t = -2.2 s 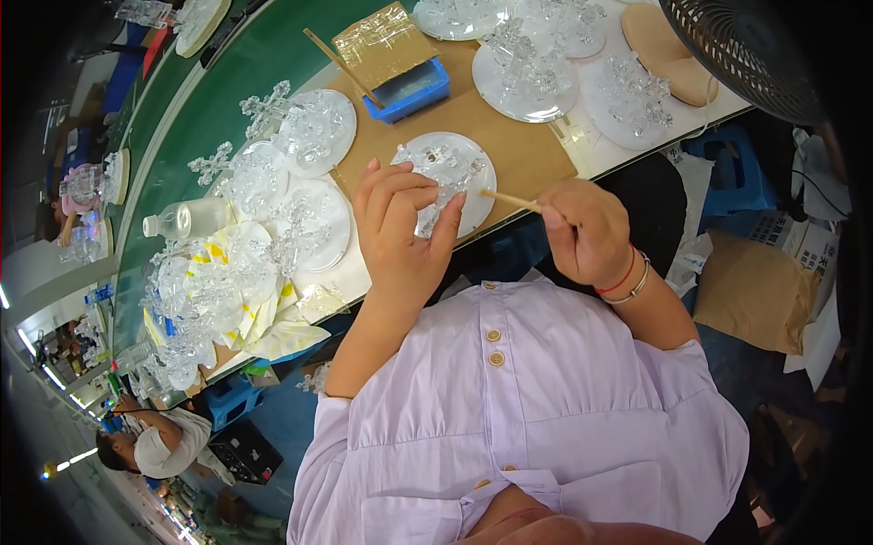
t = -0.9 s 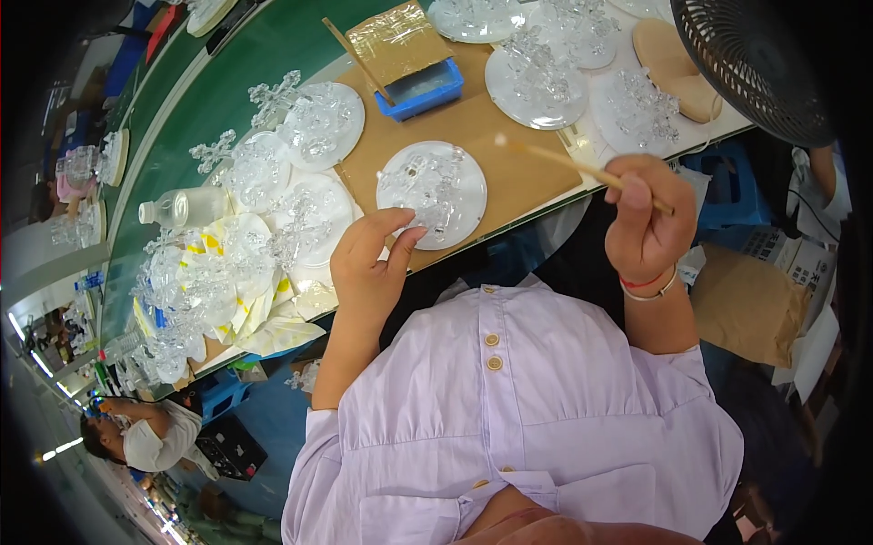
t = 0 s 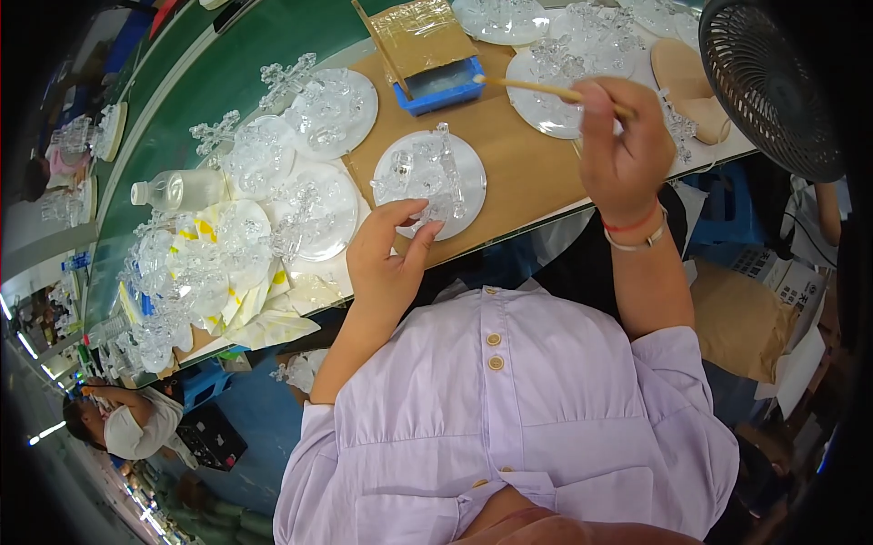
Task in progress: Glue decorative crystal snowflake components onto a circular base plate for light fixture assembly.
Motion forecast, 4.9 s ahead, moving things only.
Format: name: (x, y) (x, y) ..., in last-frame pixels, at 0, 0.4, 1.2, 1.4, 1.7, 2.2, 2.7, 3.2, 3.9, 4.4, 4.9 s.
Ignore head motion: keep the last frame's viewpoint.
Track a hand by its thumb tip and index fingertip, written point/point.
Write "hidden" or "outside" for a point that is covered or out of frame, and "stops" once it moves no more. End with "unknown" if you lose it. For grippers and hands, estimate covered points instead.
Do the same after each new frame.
wooden-handled glue brush: (552, 91) (526, 167) (522, 171) (519, 159) (524, 206) (509, 205) (532, 189) (540, 214) (530, 174) (526, 247) (588, 210)
round white plate with crystal ornament: (430, 183) (442, 181) (448, 180) (449, 181) (450, 183) (460, 188) (461, 190) (468, 192) (473, 192) (471, 196) (481, 218)
left hand: (437, 225)/(421, 204) (437, 224)/(424, 202) (432, 226)/(421, 203) (434, 225)/(422, 202) (438, 224)/(425, 202) (441, 222)/(434, 203) (442, 220)/(438, 205) (461, 219)/(457, 205) (460, 220)/(457, 205) (459, 223)/(454, 204) (438, 174)/(467, 149)
right hand: (581, 92)/(587, 90) (545, 167)/(547, 159) (534, 167)/(543, 162) (535, 161)/(544, 155) (541, 204)/(545, 199) (527, 206)/(531, 207) (553, 192)/(557, 191) (560, 220)/(564, 218) (549, 177)/(554, 174) (546, 263)/(553, 259) (639, 230)/(635, 222)

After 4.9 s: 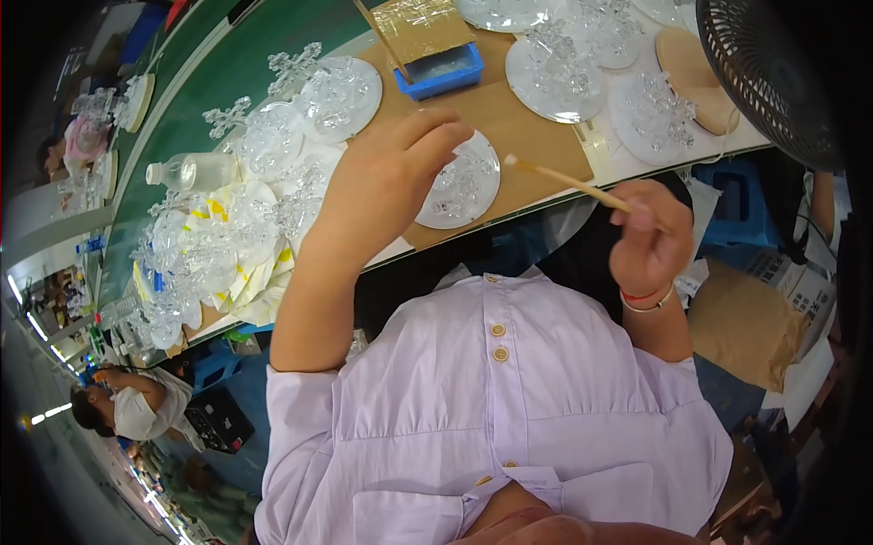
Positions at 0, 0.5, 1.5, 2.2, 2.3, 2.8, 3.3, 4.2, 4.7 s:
wooden-handled glue brush: (580, 185) (643, 178) (621, 138) (582, 146) (575, 146) (550, 107) (470, 42) (490, 37) (554, 74)
round white plate with crystal ornament: (453, 178) (475, 134) outside outside stops
round white plate with crystal ornament: (340, 97) (340, 97) (340, 97) (340, 97) (328, 91) (401, 181) (433, 176) (442, 170) (443, 159)
left hand: (433, 152)/(459, 126) (395, 149)/(412, 128) outside (307, 55)/(300, 40) (295, 56)/(291, 51) (346, 184)/(334, 161) (401, 173)/(373, 131) (399, 171)/(393, 147) (396, 156)/(392, 136)
right hand: (633, 205)/(630, 199) (737, 242)/(722, 207) (679, 238)/(683, 206) (628, 219)/(633, 188) (626, 226)/(626, 192) (639, 180)/(629, 145) (485, 36)/(488, 31) (496, 19)/(511, 25) (652, 86)/(642, 81)

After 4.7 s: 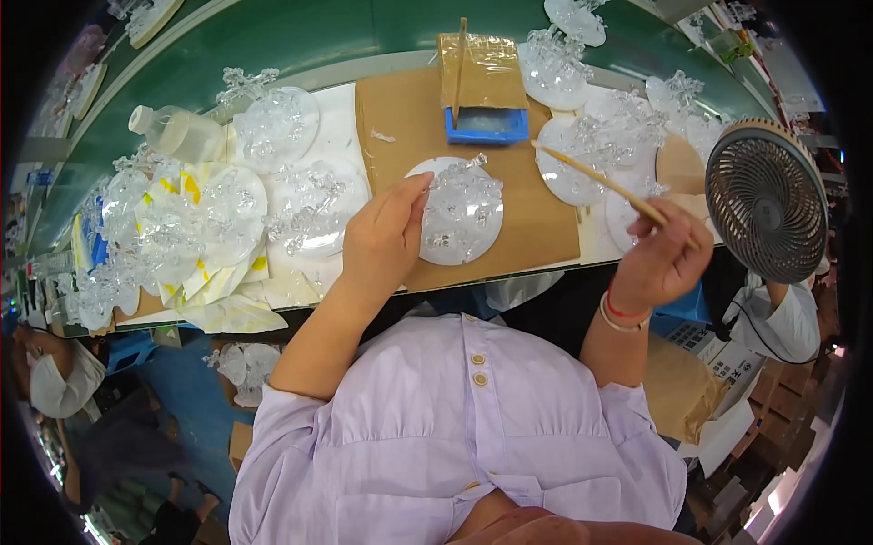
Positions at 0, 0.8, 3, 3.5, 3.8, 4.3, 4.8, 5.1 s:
wooden-handled glue brush: (603, 180) (507, 263) (459, 214) (488, 190) (508, 219) (522, 204) (535, 196) (541, 227)
left hand: (420, 196)/(428, 176) (401, 199)/(403, 182) (427, 197)/(433, 177) (425, 193)/(433, 174) (424, 197)/(432, 178) (421, 193)/(429, 177) (417, 194)/(423, 178) (409, 193)/(412, 178)
right hand: (677, 220)/(667, 209) (519, 294)/(530, 285) (462, 233)/(472, 226) (490, 177)/(502, 179) (524, 217)/(529, 216) (537, 197)/(544, 196) (538, 196)/(549, 191) (556, 237)/(561, 232)

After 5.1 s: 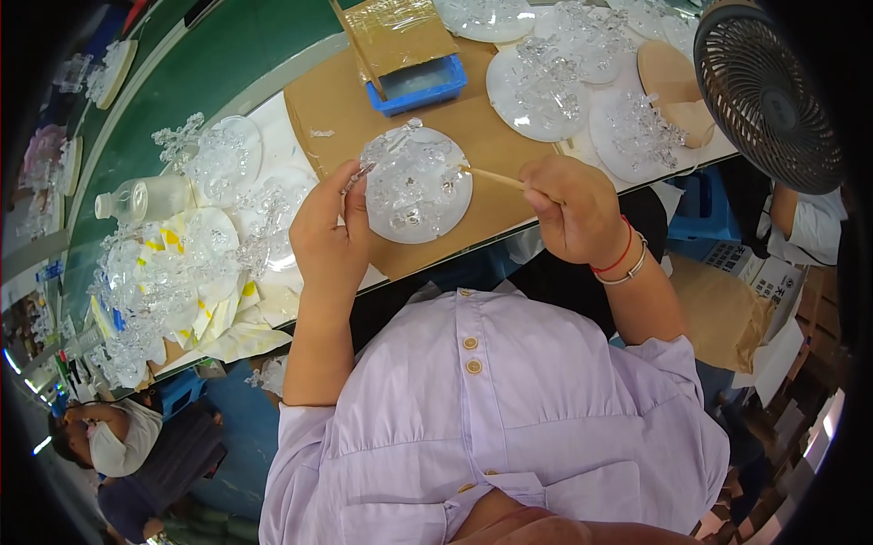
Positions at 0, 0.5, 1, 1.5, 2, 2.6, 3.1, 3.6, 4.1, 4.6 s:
wooden-handled glue brush: (505, 180) (516, 187) (487, 63) (460, 56) (512, 64) (532, 177) (521, 177) (523, 202) (502, 238) (522, 225)
right hand: (526, 187)/(529, 180) (539, 197)/(541, 191) (500, 55)/(511, 49) (460, 45)/(476, 41) (538, 51)/(544, 50) (571, 179)/(563, 169) (539, 180)/(542, 171) (547, 207)/(546, 199) (528, 251)/(528, 246) (546, 231)/(548, 228)

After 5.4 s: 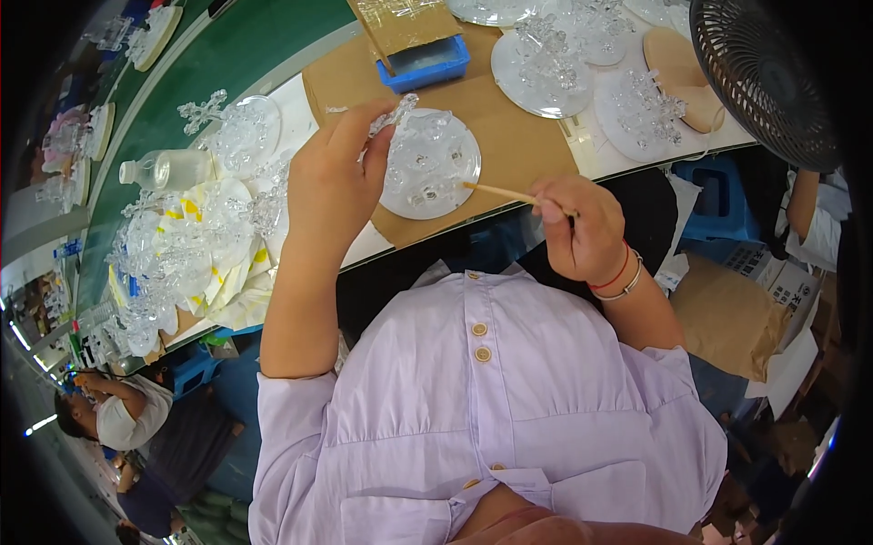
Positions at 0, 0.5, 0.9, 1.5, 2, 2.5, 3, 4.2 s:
wooden-handled glue brush: (516, 195) (531, 162) (528, 177) (510, 209) (521, 180) (518, 212) (507, 216) (523, 197)
left hand: (389, 136)/(389, 107) (381, 166)/(369, 137) (377, 174)/(377, 142) (376, 170)/(371, 140) (385, 171)/(375, 141) (402, 170)/(387, 142) (412, 178)/(396, 152) (411, 177)/(400, 153)
right hand: (543, 200)/(545, 198) (552, 166)/(553, 155) (549, 181)/(549, 175) (536, 219)/(535, 215) (545, 186)/(544, 181) (543, 232)/(539, 225) (537, 233)/(536, 227) (553, 214)/(554, 210)

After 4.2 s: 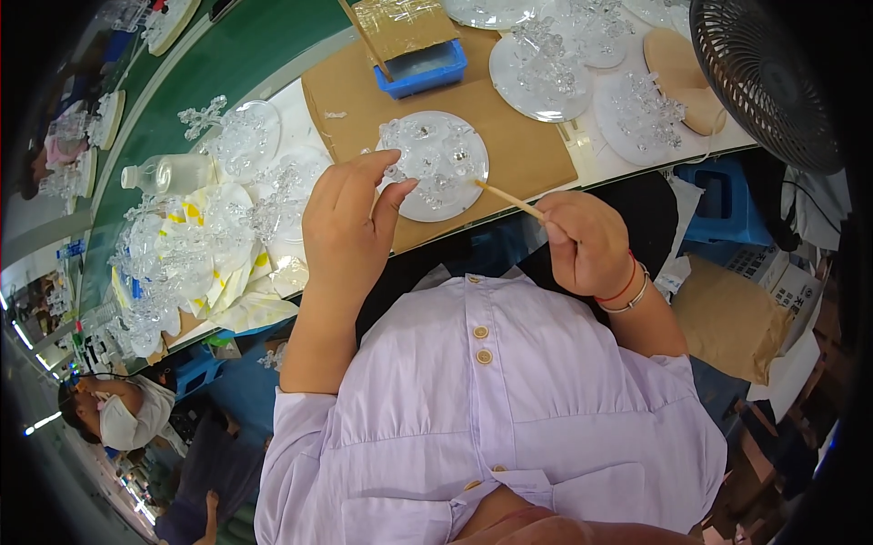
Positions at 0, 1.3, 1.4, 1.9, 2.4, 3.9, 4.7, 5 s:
wooden-handled glue brush: (518, 203) (495, 228) (526, 207) (444, 45) (515, 41) (499, 188) (509, 169) (511, 170)
round white plate with crystal ornament: (432, 165) (420, 171) (412, 174) (404, 169) (406, 168) (413, 164) stops
left hand: (407, 183)/(395, 159) (420, 189)/(405, 170) (418, 193)/(402, 174) (422, 189)/(399, 162) (413, 198)/(397, 183) (403, 213)/(395, 174) (411, 213)/(403, 176) (423, 211)/(409, 178)
right hand: (549, 220)/(550, 216) (533, 245)/(532, 236) (572, 224)/(568, 214) (443, 29)/(458, 30) (535, 30)/(546, 30) (519, 190)/(526, 192) (530, 167)/(537, 166) (533, 169)/(539, 170)

